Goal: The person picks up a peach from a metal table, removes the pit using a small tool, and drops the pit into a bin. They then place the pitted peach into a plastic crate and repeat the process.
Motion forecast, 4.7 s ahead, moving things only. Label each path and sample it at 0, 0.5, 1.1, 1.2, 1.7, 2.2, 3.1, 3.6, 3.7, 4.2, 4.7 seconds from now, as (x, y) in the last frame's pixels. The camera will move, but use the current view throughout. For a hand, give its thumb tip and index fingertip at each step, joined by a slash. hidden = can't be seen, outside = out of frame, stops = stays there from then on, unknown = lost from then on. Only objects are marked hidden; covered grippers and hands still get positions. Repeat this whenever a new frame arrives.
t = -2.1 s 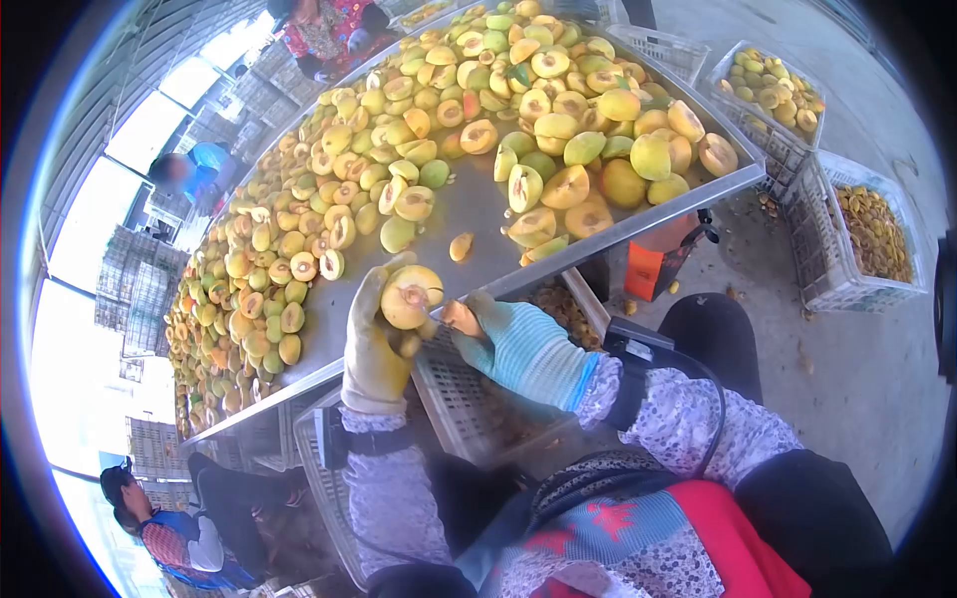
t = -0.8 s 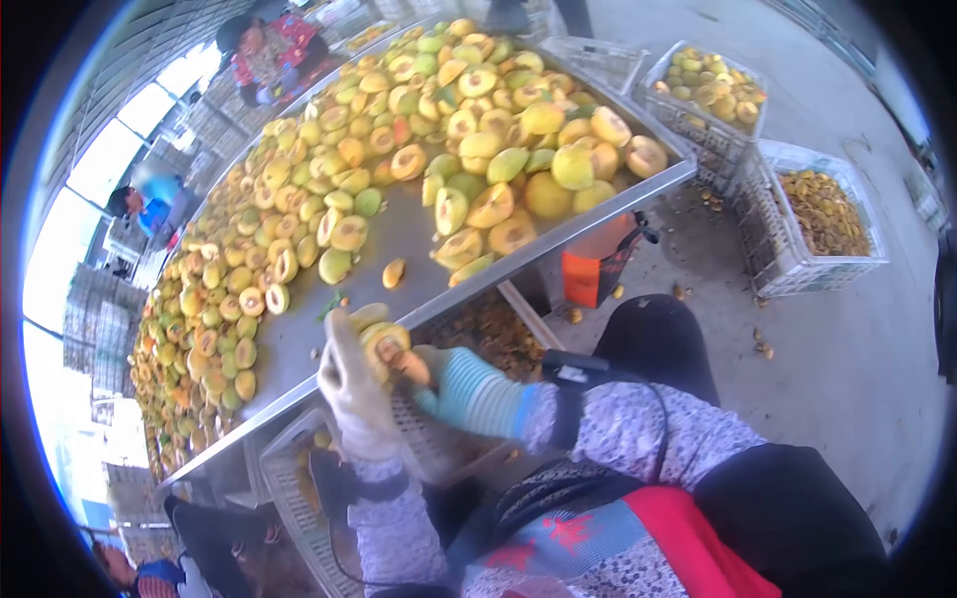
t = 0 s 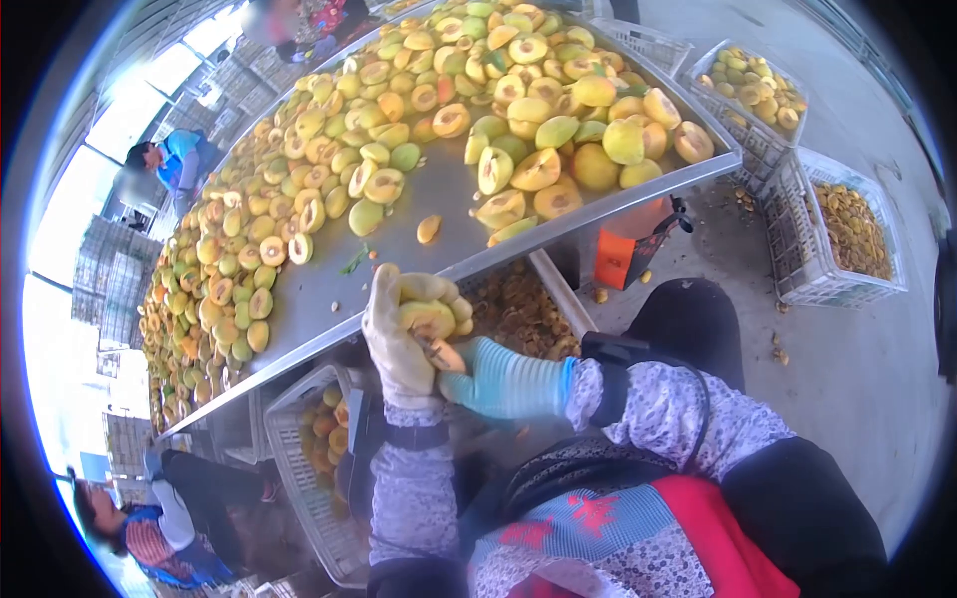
wooden-handled pitting tool: (443, 354) (445, 373) (471, 337) (481, 336) (488, 312) (521, 298) (506, 241) (427, 296) (423, 296) (413, 326) (422, 345)
yellow peach half: (425, 321) (399, 350) hidden hidden hidden hidden hidden hidden hidden hidden hidden
orange peach half: (501, 209) (501, 209) (501, 209) (501, 209) (501, 209) (487, 211) (460, 214) (398, 295) (397, 297) (385, 317) (401, 322)
left hand: (383, 269)/(438, 295) (352, 311)/(392, 315) (355, 234)/(358, 222) (432, 162)/(431, 166) (466, 157)/(462, 162) (624, 80)/(617, 88) (454, 180)/(457, 176) (331, 279)/(384, 246) (332, 282)/(376, 247) (323, 289)/(366, 265) (347, 272)/(399, 282)
right hand: (431, 370)/(433, 378) (460, 386)/(462, 373) (488, 347)/(494, 331) (494, 345)/(501, 330) (497, 325)/(509, 311) (537, 311)/(545, 301) (505, 266)/(519, 250) (429, 316)/(443, 298) (421, 317)/(435, 302) (416, 351)/(431, 333) (419, 364)/(432, 361)

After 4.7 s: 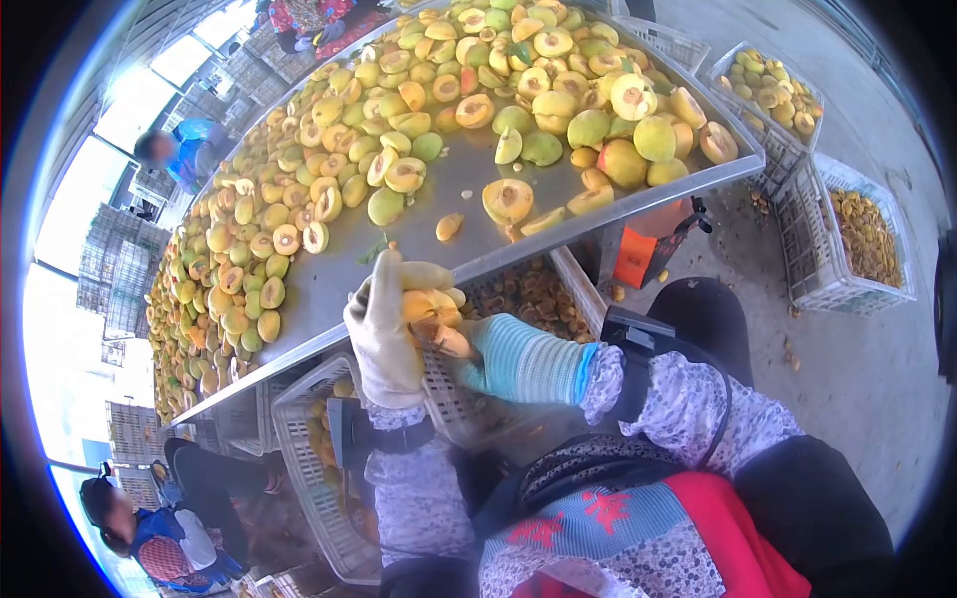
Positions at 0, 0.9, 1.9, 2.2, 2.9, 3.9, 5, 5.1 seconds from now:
wooden-handled pitting tool: (447, 339) (486, 363) (496, 280) (472, 294) (468, 325) (487, 350) (514, 345) (522, 322)
yellow-orange peach half: (507, 200) (507, 200) (447, 264) (444, 284) (458, 298) (478, 316) (310, 412) hidden
left hand: (375, 260)/(427, 272) (281, 366)/(286, 361) (386, 223)/(432, 210) (388, 246)/(427, 232) (422, 251)/(461, 263) (447, 258)/(494, 289) (280, 376)/(292, 369) (287, 364)/(293, 359)
right hand: (445, 358)/(456, 356) (507, 382)/(510, 363) (500, 310)/(513, 282) (478, 316)/(488, 295) (466, 350)/(473, 336) (495, 399)/(498, 411) (523, 353)/(533, 344) (528, 329)/(537, 324)

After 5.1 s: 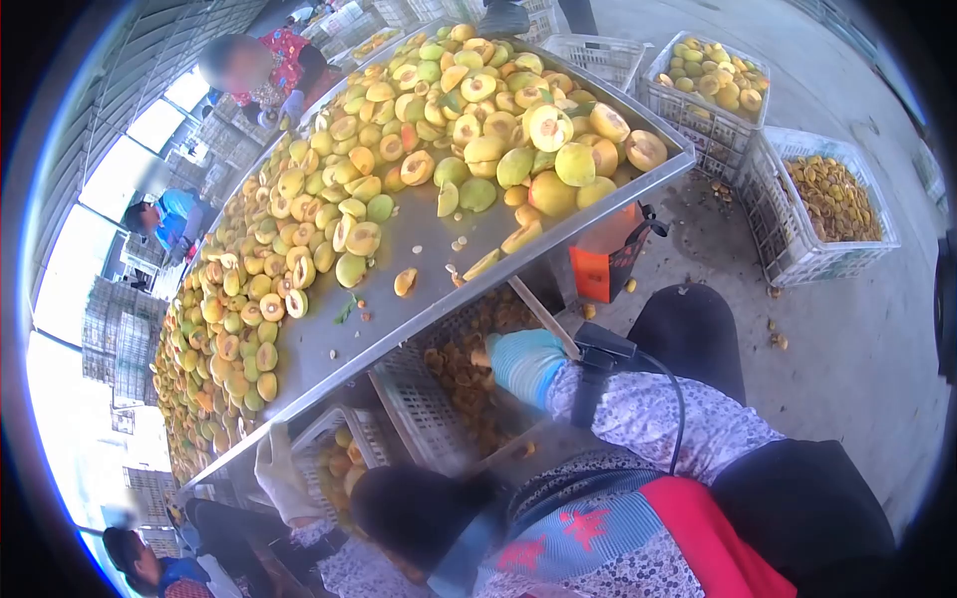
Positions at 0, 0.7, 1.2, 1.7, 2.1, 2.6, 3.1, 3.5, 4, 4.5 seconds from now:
wooden-handled pitting tool: (480, 357) (477, 356) (458, 290) (408, 331) (400, 353) (408, 370) (407, 378) (417, 386) (474, 362) (483, 348)
yellow-green peach half: (481, 265) (456, 252) (407, 314) (351, 338) (364, 355) (374, 361) (377, 367) (394, 374) hidden hidden
orange peach half: (522, 236) (522, 236) (522, 236) (522, 236) (522, 236) (522, 236) (522, 236) (522, 236) (522, 236) (498, 216)
left hand: (281, 418)/(287, 413) (480, 264)/(465, 255) (393, 296)/(405, 289) (307, 330)/(347, 298) (321, 334)/(357, 313) (330, 332)/(376, 322) (336, 328)/(376, 342) (353, 323)/(387, 342) (301, 378)/(303, 366) (503, 210)/(495, 200)
right hand: (485, 364)/(495, 357) (497, 368)/(501, 356) (429, 313)/(432, 297) (405, 353)/(420, 333) (393, 364)/(416, 351) (398, 381)/(411, 378) (398, 393)/(415, 404) (415, 409)/(438, 428) (483, 374)/(493, 356) (493, 357)/(497, 340)

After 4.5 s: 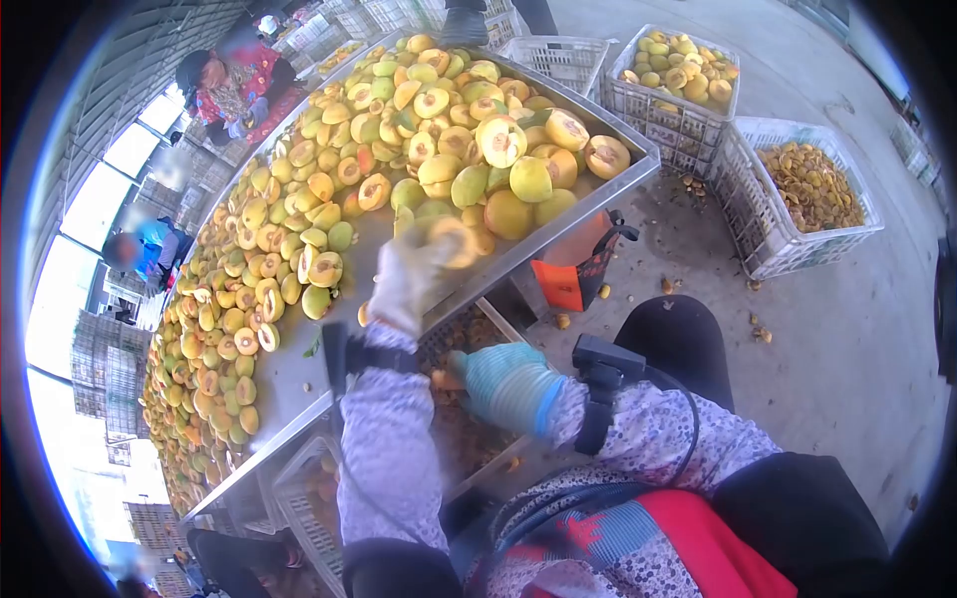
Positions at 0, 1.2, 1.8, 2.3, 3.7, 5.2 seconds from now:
wooden-handled pitting tool: (446, 380) (374, 415) (378, 436) (418, 415) (364, 391) (379, 412)
orange peach half: (452, 242) (344, 413) (353, 417) (303, 440) hidden hidden
green-skinned peach half: (316, 300) (316, 300) (316, 300) (316, 300) (339, 390) (352, 399)
left hand: (456, 237)/(448, 225) (297, 392)/(334, 381) (305, 386)/(355, 400) (269, 425)/(277, 408) (288, 370)/(321, 348) (306, 377)/(347, 366)
right hand: (456, 388)/(460, 369) (380, 432)/(389, 407) (375, 457)/(366, 446) (438, 424)/(444, 408) (374, 410)/(382, 384) (382, 435)/(386, 425)

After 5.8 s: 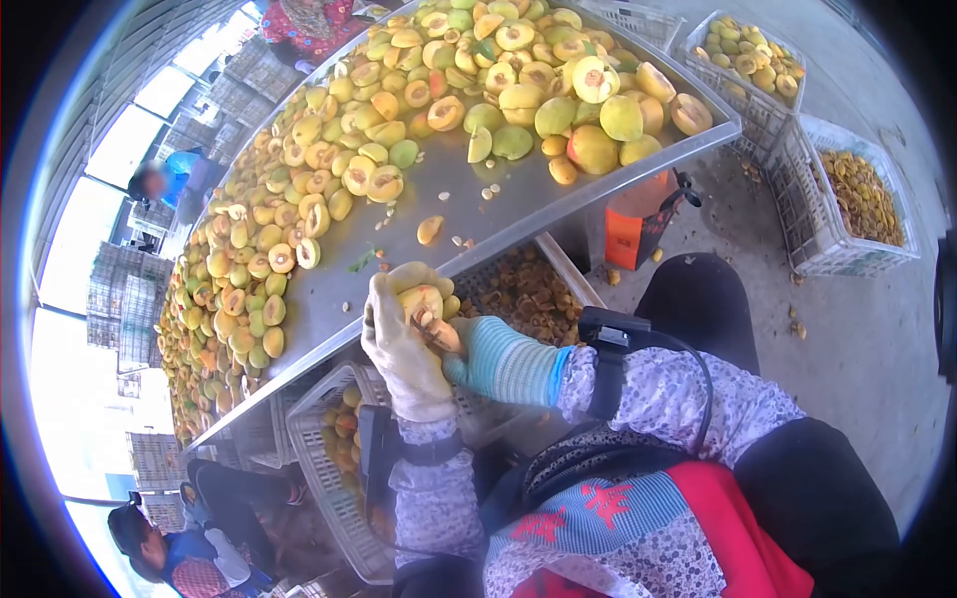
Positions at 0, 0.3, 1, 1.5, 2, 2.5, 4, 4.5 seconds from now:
wooden-handled pitting tool: (440, 332) (445, 347) (461, 361) (459, 365) (460, 376) (451, 361) (470, 337) (488, 318)
green-skinned peach half: (420, 308) (431, 324) (453, 333) (441, 339) (443, 351) (429, 341) hidden hidden
left hand: (375, 279)/(418, 274) (404, 284)/(443, 301) (431, 282)/(466, 323) (388, 280)/(462, 315) (397, 290)/(442, 334) (383, 298)/(442, 304) (369, 329)/(363, 297) (456, 310)/(461, 302)
right hand: (444, 360)/(446, 351) (450, 370)/(454, 365) (463, 389)/(452, 380) (459, 394)/(453, 397) (462, 407)/(458, 408) (450, 392)/(448, 365) (470, 357)/(488, 375) (492, 310)/(506, 368)

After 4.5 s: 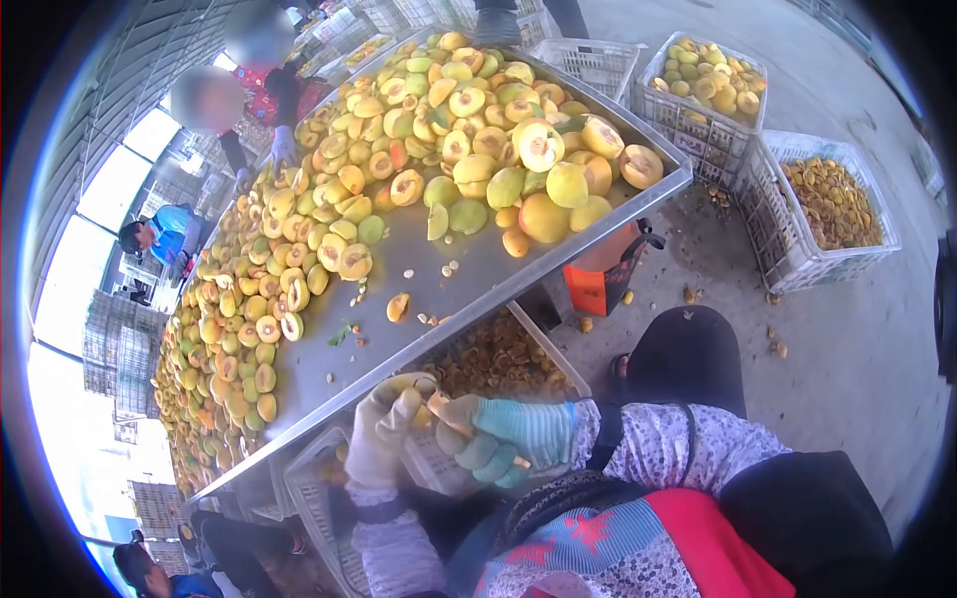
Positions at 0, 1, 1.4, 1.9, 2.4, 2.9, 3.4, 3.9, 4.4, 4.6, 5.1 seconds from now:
wooden-handled pitting tool: (440, 405) (429, 343) (400, 390) (403, 399) (406, 399) (406, 419) (419, 425) (432, 423) (436, 396) (431, 411) (474, 399)
pale green peach half: (437, 221) (399, 351) (373, 384) (371, 393) (377, 389) (380, 402) (395, 408) (384, 400) (310, 484) hidden hidden
left hand: (414, 396)/(423, 383) (355, 332)/(396, 313) (331, 373)/(369, 348) (328, 386)/(366, 351) (330, 372)/(375, 349) (329, 370)/(378, 363) (362, 364)/(408, 372) (334, 369)/(371, 354) (319, 466)/(288, 450) (285, 468)/(286, 457) (477, 215)/(455, 198)
right hand: (442, 398)/(458, 445) (429, 362)/(430, 343) (408, 408)/(413, 382) (403, 419)/(410, 384) (403, 421)/(409, 403) (402, 435)/(414, 432) (420, 450)/(430, 443) (445, 440)/(449, 423) (454, 405)/(460, 392) (452, 422)/(456, 407) (491, 402)/(496, 395)

